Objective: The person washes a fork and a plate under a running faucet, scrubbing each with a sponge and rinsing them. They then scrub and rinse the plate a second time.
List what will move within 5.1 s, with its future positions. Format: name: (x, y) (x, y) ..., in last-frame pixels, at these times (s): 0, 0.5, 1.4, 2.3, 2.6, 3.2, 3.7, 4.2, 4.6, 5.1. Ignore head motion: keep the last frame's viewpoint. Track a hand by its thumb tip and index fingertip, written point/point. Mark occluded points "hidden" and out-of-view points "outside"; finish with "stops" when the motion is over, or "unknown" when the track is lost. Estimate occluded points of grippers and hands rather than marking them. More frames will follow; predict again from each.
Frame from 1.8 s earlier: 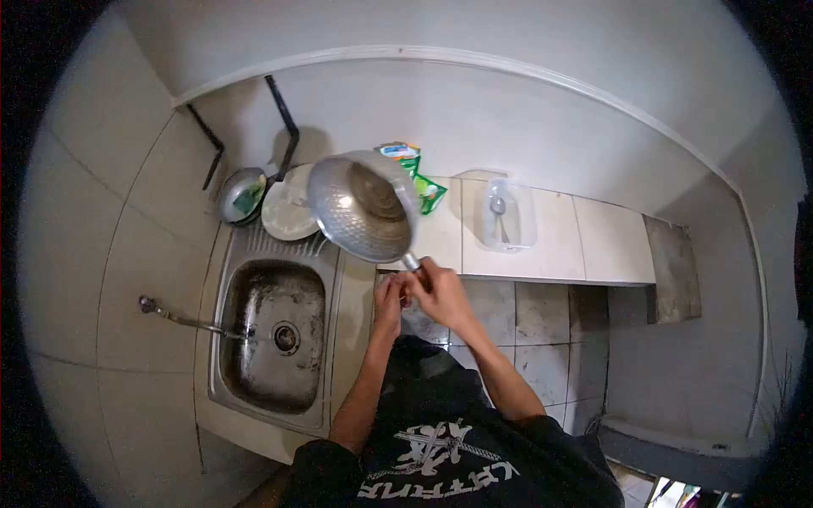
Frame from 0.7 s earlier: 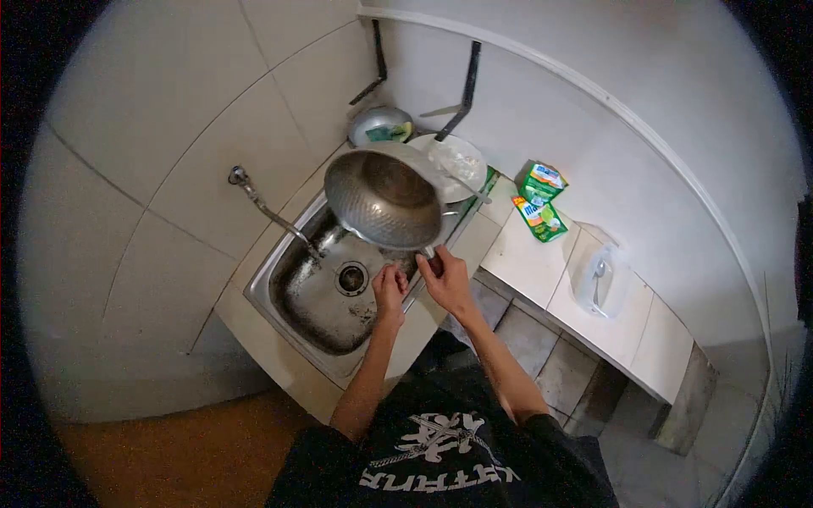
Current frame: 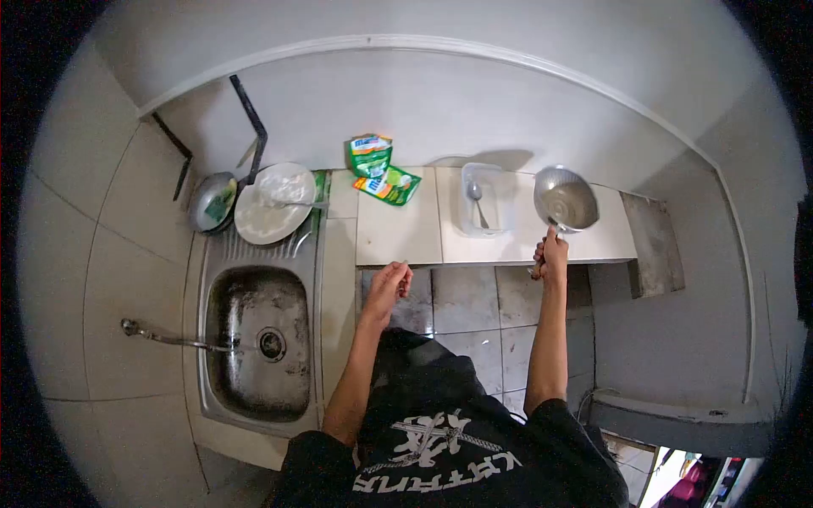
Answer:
steel saucepan: (565, 201) (539, 202) (507, 189) stops
metal fork: (297, 203) (297, 203) (297, 203) (287, 277) (290, 342) (277, 358) (241, 347) (236, 345) (247, 354) (243, 374)
white plate: (274, 203) (274, 203) (274, 203) (274, 203) (274, 203) (274, 203) (271, 205) (278, 204) (277, 202) (256, 260)
left hand: (404, 264)/(407, 275) (359, 271)/(365, 279) (214, 348)/(231, 340) (218, 336)/(230, 336) (235, 352)/(242, 354) (264, 353)/(274, 347) (241, 346)/(241, 342) (236, 345)/(239, 340) (241, 352)/(243, 348) (243, 377)/(245, 371)
right hand: (552, 223)/(546, 241) (534, 226)/(526, 241) (307, 199)/(308, 195) (275, 276)/(275, 274) (278, 339)/(283, 338) (264, 330)/(264, 324) (305, 194)/(317, 182) (308, 199)/(315, 193) (305, 193)/(309, 182) (280, 233)/(280, 223)

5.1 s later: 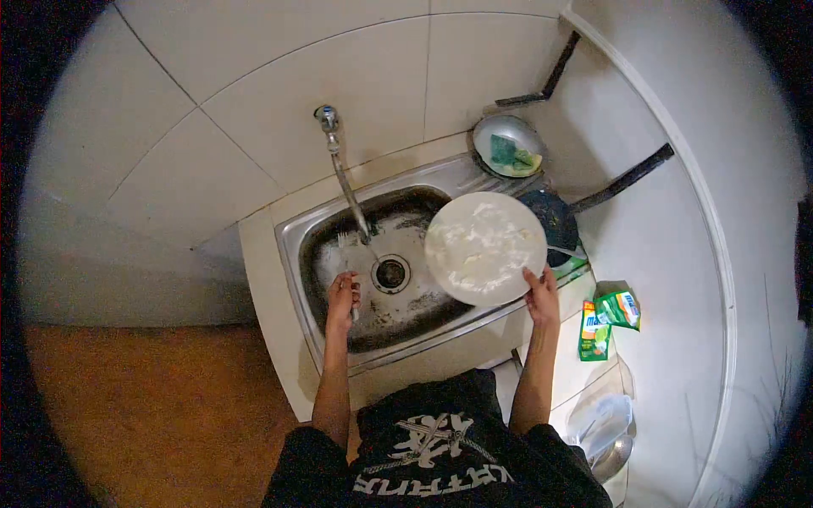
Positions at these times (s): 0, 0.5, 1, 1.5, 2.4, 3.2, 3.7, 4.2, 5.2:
metal fork: (349, 269) (328, 283) (343, 284) (350, 276) (356, 283) (375, 277) (368, 278) (366, 280) (383, 240)
white plate: (486, 249) (396, 270) (390, 266) (389, 262) (375, 272) stops
left hand: (348, 276)/(355, 275) (330, 292)/(335, 291) (344, 289)/(350, 289) (354, 289)/(358, 290) (357, 293)/(363, 295) (378, 285)/(386, 292) (371, 286)/(378, 292) (370, 294)/(376, 296) (382, 244)/(383, 238)
right hand: (528, 270)/(534, 259) (431, 269)/(433, 261) (422, 267)/(424, 260) (421, 268)/(435, 260) (372, 252)/(372, 251) (372, 257)/(378, 260) (378, 254)/(379, 254) (378, 252)/(378, 253) (495, 245)/(490, 251)

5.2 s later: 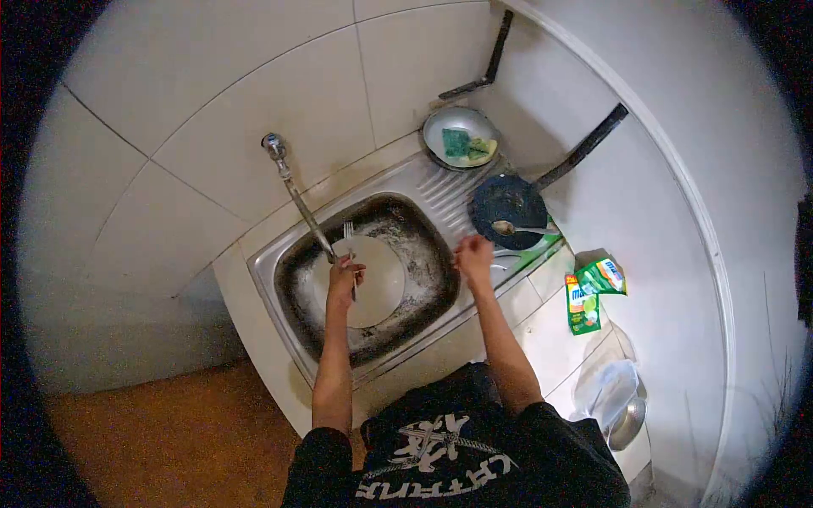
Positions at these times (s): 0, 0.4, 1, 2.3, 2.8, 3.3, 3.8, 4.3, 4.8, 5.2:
metal fork: (351, 255) (353, 255) (342, 289) (331, 327) (337, 331) (339, 328) (345, 326) (350, 288) stops
dark blue plate: (508, 212) (508, 211) (501, 217) (361, 270) (364, 271) (366, 271) (368, 270) (440, 238) (499, 220) (503, 219)
dirty metal spoon: (517, 229) (517, 229) (510, 235) (382, 275) (386, 274) (388, 274) (390, 273) (458, 247) (509, 237) (514, 237)
left hand: (352, 259)/(352, 253) (352, 252)/(356, 264) (342, 277)/(341, 270) (318, 312)/(321, 311) (321, 312)/(324, 310) (329, 311)/(333, 308) (334, 307)/(337, 305) (349, 279)/(350, 278) stops
right hand: (463, 238)/(460, 245) (519, 242)/(518, 250) (511, 244)/(514, 238) (393, 285)/(399, 270) (397, 286)/(398, 275) (402, 284)/(404, 271) (407, 284)/(407, 273) (470, 261)/(473, 252) (512, 250)/(516, 244) (512, 250)/(515, 244)

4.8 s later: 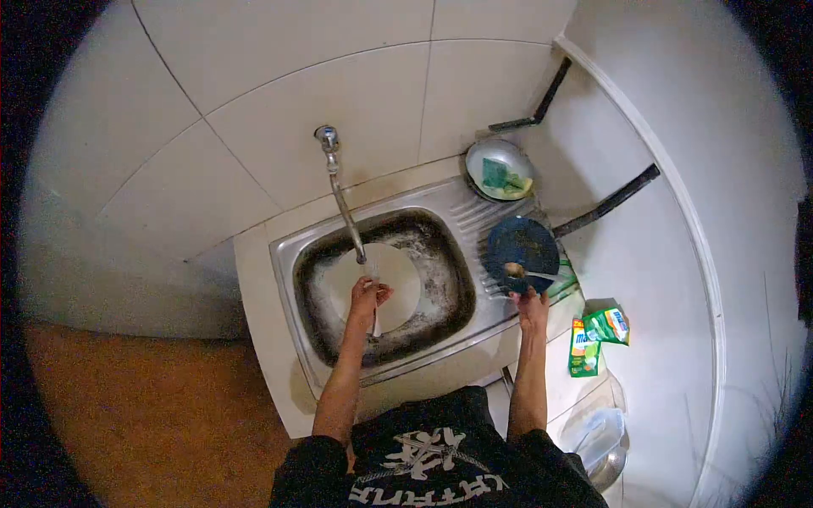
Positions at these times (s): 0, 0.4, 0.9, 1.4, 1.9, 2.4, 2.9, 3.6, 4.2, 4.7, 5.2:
metal fork: (377, 295) (372, 292) (372, 296) (367, 297) (371, 283) (374, 293) (364, 299) (374, 259) (373, 282) (375, 291) (374, 295)
light green scouring pad: (513, 183) (513, 183) (513, 183) (513, 183) (513, 183) (513, 183) (513, 183) (513, 183) (512, 181) (519, 175) (411, 262)
left hand: (375, 280)/(376, 279) (372, 282)/(372, 281) (370, 282)/(373, 282) (367, 284)/(372, 288) (371, 285)/(377, 292) (372, 297)/(377, 302) (366, 302)/(370, 307) (374, 261)/(366, 249) (374, 272)/(374, 274) (373, 276)/(376, 273) (373, 281)/(380, 287)
right hand: (529, 286)/(534, 281) (529, 286)/(532, 280) (506, 276)/(497, 279) (369, 280)/(367, 282) (372, 277)/(375, 280) (371, 281)/(375, 279) (365, 279)/(366, 278) (423, 252)/(424, 253) (510, 177)/(517, 170) (524, 169)/(533, 169) (419, 272)/(426, 257)

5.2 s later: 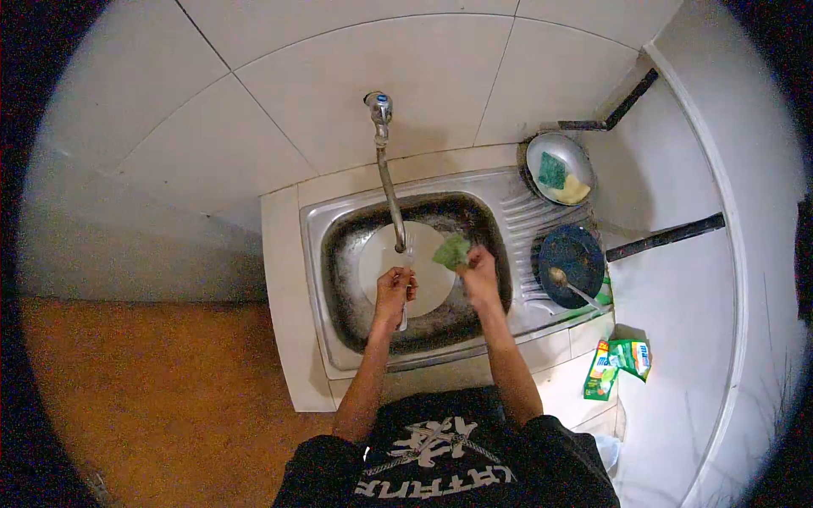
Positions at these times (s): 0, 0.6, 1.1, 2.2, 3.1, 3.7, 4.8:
light green scouring pad: (451, 251) (420, 270) (426, 272) (433, 262) (412, 267) (431, 259) (410, 270)
left hand: (408, 268)/(414, 276) (415, 282)/(419, 288) (421, 289)/(423, 297) (416, 287)/(420, 291) (410, 300)/(412, 304) stops
right hand: (458, 265)/(468, 250) (435, 270)/(427, 258) (423, 272)/(422, 268) (431, 259)/(433, 257) (408, 263)/(407, 258) (430, 253)/(433, 248) (407, 266)/(406, 261)

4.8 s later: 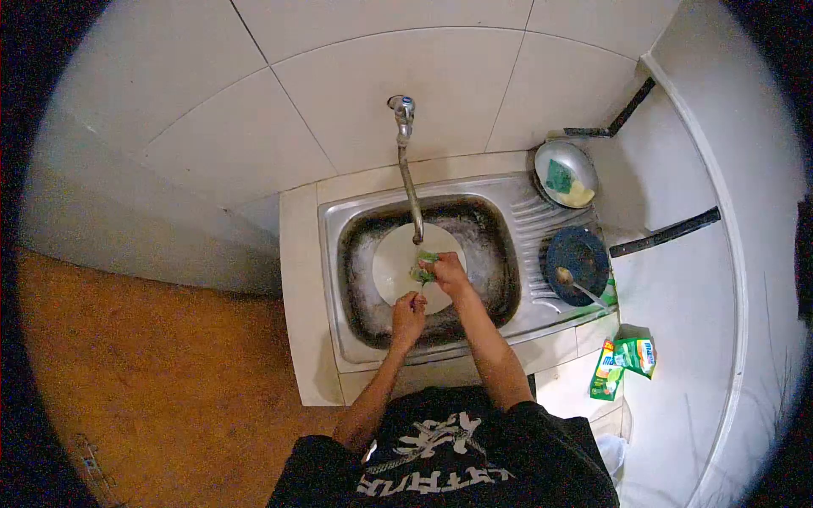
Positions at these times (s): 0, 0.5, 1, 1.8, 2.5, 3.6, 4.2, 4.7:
metal fork: (420, 287) (410, 285) (427, 279) (427, 289) (432, 283) (437, 292) stops
light green scouring pad: (424, 265) (453, 262) (440, 271) (456, 251) (445, 271) (445, 267) (445, 268) (441, 273)
left hand: (420, 296)/(420, 301) (407, 299)/(409, 304) (424, 296)/(426, 299) (424, 304)/(423, 310) (428, 297)/(429, 302) (433, 299)/(433, 305) stops
right hand: (421, 263)/(420, 259) (453, 257)/(459, 251) (444, 266)/(437, 262) (456, 253)/(456, 251) (444, 268)/(442, 265) (441, 271)/(443, 268) stops

